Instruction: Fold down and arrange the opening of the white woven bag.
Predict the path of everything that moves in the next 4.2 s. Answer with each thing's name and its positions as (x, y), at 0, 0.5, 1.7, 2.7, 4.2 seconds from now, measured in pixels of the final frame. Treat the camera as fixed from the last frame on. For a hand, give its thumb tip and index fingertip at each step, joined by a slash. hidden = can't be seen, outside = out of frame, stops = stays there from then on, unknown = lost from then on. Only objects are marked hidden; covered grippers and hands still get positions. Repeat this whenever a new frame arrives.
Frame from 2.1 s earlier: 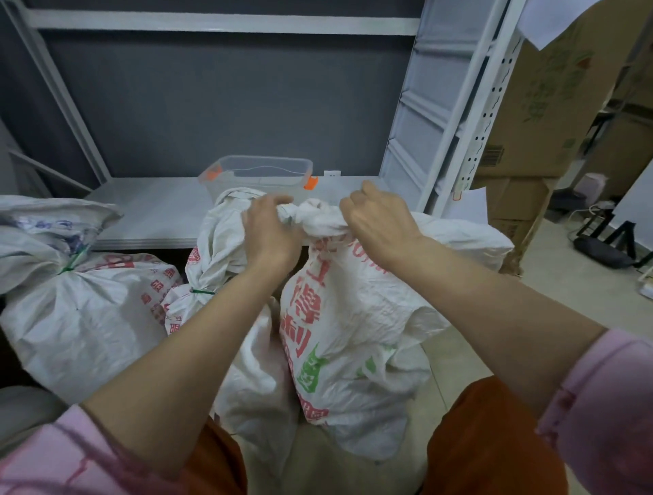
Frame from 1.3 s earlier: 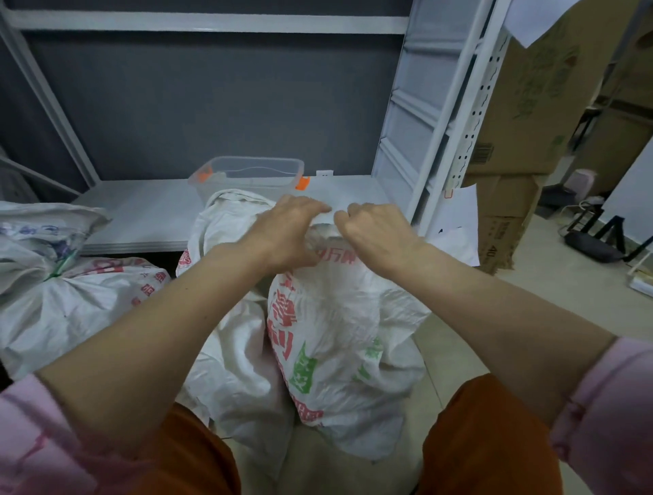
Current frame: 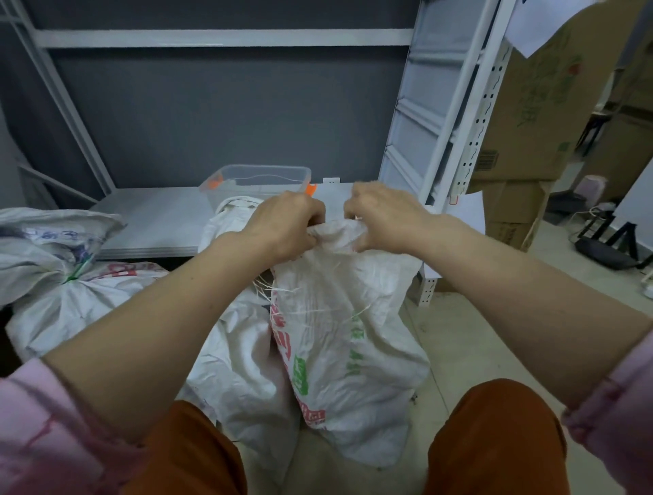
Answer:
white woven bag with red and green print: (347, 327) (346, 331) (350, 343) (361, 331) (361, 332)
left hand: (309, 229)/(316, 227) (329, 259)/(326, 254) (314, 258)/(321, 250) (333, 305)/(325, 292) (318, 291)/(320, 286)
right hand: (352, 244)/(351, 220) (357, 243)/(344, 235) (350, 260)/(355, 255) (381, 271)/(370, 278) (344, 305)/(349, 287)

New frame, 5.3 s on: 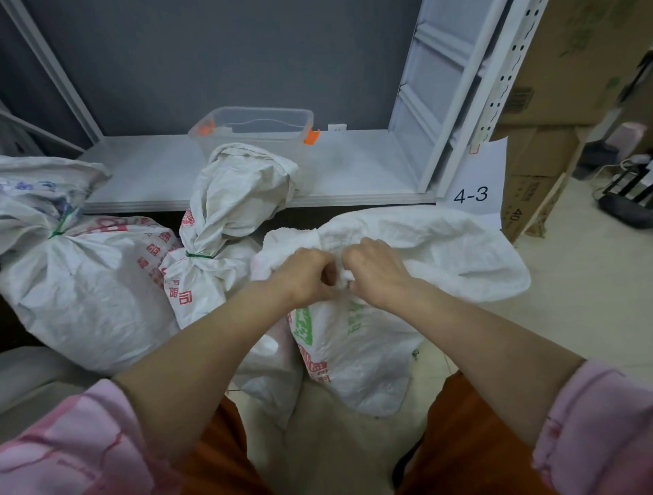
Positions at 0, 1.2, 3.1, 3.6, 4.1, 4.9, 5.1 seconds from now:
white woven bag with red and green print: (367, 311) (347, 297) (354, 301) (362, 310) (354, 314) (360, 314) (365, 313)
left hand: (338, 289)/(331, 282) (304, 284)/(296, 298) unknown
right hand: (351, 268)/(355, 269) (400, 262)/(386, 262) (372, 328)/(373, 322) (333, 287)/(337, 288) (361, 217)/(353, 210) (355, 226)/(349, 234) (363, 227)/(358, 232)

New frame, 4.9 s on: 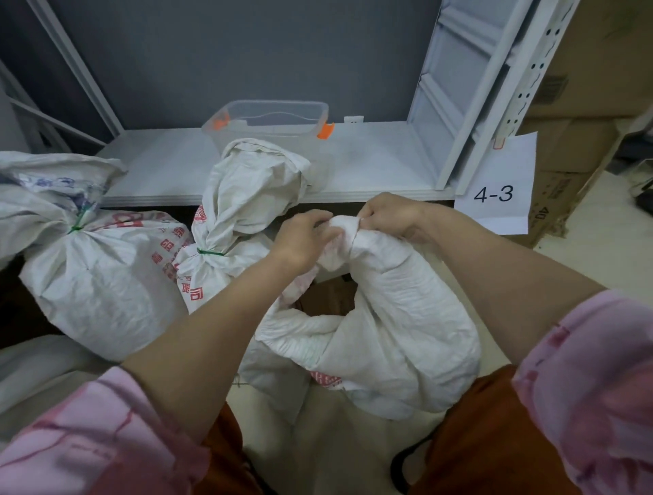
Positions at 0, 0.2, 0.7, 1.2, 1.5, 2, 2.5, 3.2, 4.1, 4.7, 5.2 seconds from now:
white woven bag with red and green print: (367, 322) (372, 321) (370, 322) (367, 312) (362, 302) (364, 288) (364, 288) (360, 289) (347, 286) (340, 288) (346, 285)
left hand: (339, 228)/(334, 216) (343, 227)/(341, 243) (340, 202)/(325, 196) (324, 219)/(328, 227) (292, 218)/(290, 215) (284, 228)/(280, 208) (278, 261)/(269, 255) (320, 191)/(311, 205) (301, 192)/(305, 181) (274, 200)/(277, 193) (355, 203)/(354, 189)
right hand: (365, 229)/(358, 237) (373, 231)/(367, 236) (360, 222)/(360, 234) (348, 214)/(352, 215) (319, 216)/(319, 210) (348, 188)/(346, 192) (368, 184)/(365, 191) (335, 185)/(346, 186) (351, 210)/(361, 194) (383, 199)/(381, 198) (367, 201)/(362, 201)

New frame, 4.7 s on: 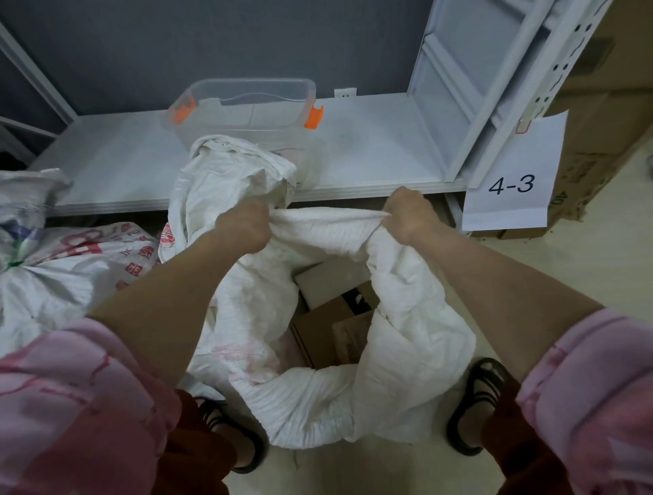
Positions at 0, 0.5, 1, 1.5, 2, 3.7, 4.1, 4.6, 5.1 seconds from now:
white woven bag with red and green print: (342, 329) (349, 332) (357, 337) (364, 315) (379, 312) (408, 361) (410, 365) (424, 373) (382, 358)
left hand: (254, 224)/(258, 210) (357, 227)/(354, 206) (326, 190)/(323, 194) (395, 244)/(362, 237) (386, 349)/(374, 329) (412, 388)/(398, 373) (454, 277)/(484, 256) (491, 265)/(488, 274) (384, 286)/(384, 263)
right hand: (390, 216)/(387, 212) (371, 224)/(365, 223) (368, 263)/(397, 257) (405, 210)/(405, 213) (435, 182)/(430, 185) (464, 258)/(476, 261) (481, 306)/(472, 305) (452, 303)/(469, 282) (396, 314)/(436, 288)

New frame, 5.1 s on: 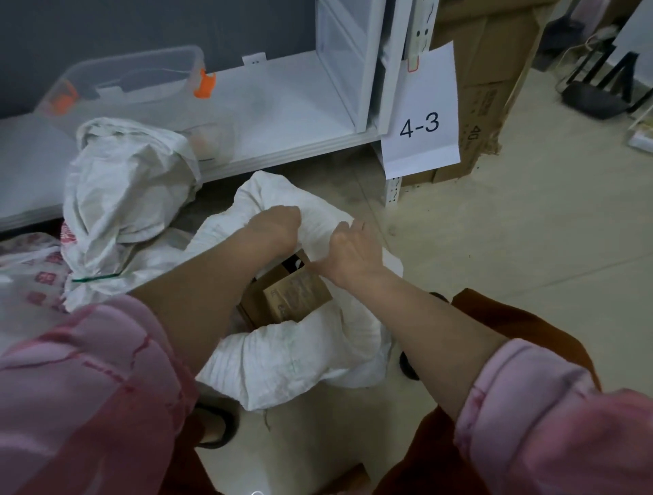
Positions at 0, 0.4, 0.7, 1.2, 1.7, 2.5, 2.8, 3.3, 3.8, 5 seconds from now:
white woven bag with red and green print: (301, 306) (300, 300) (315, 299) (319, 291) (324, 288) (315, 276) (308, 271) (329, 294) (321, 300) (307, 285)
left hand: (292, 238)/(292, 218) (319, 229)/(330, 208) (345, 201)/(334, 208) (365, 186)/(356, 180) (360, 185)/(348, 187) (351, 241)/(352, 235) (406, 266)/(396, 257) (362, 194)/(349, 203) (366, 191)/(353, 186) (318, 176)/(310, 186)
right hand: (303, 261)/(341, 231) (346, 228)/(349, 227) (385, 224)/(391, 226) (364, 208)/(370, 214) (390, 209)/(405, 197) (393, 213)/(406, 207) (385, 211)/(397, 213) (394, 220)/(406, 228) (371, 202)/(372, 210) (370, 169)/(361, 176)

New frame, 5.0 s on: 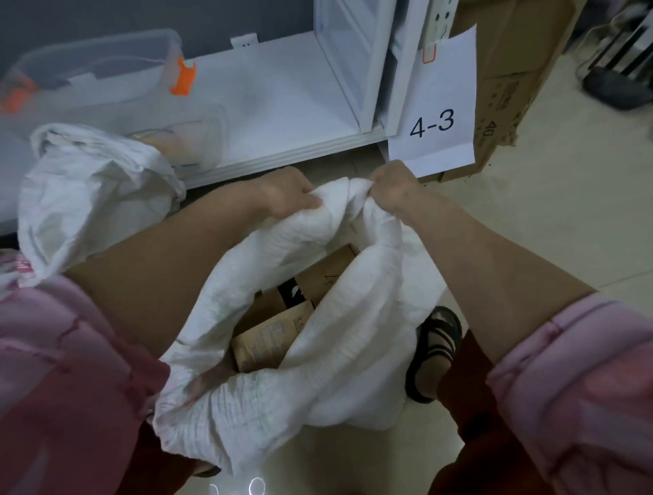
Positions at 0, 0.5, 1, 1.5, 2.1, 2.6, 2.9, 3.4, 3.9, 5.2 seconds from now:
white woven bag with red and green print: (306, 327) (348, 334) (328, 328) (323, 326) (320, 368) (319, 360) (316, 368) (332, 390) (349, 381) (342, 374)
left hand: (318, 199)/(309, 208) (275, 234)/(274, 223) (275, 227)/(267, 218) (230, 236)/(238, 239) (306, 211)/(296, 226) (289, 196)/(278, 213) (303, 226)/(293, 220) (301, 236)/(308, 256) (292, 282)/(270, 261) (281, 239)/(278, 252)
right hand: (379, 189)/(369, 197) (311, 128)/(310, 135) (260, 216)/(280, 203) (312, 221)/(317, 246) (320, 198)/(328, 208) (323, 222)/(336, 234) (336, 223)/(341, 221) (324, 239)/(315, 229) (343, 224)/(341, 226) (313, 250)/(318, 246)

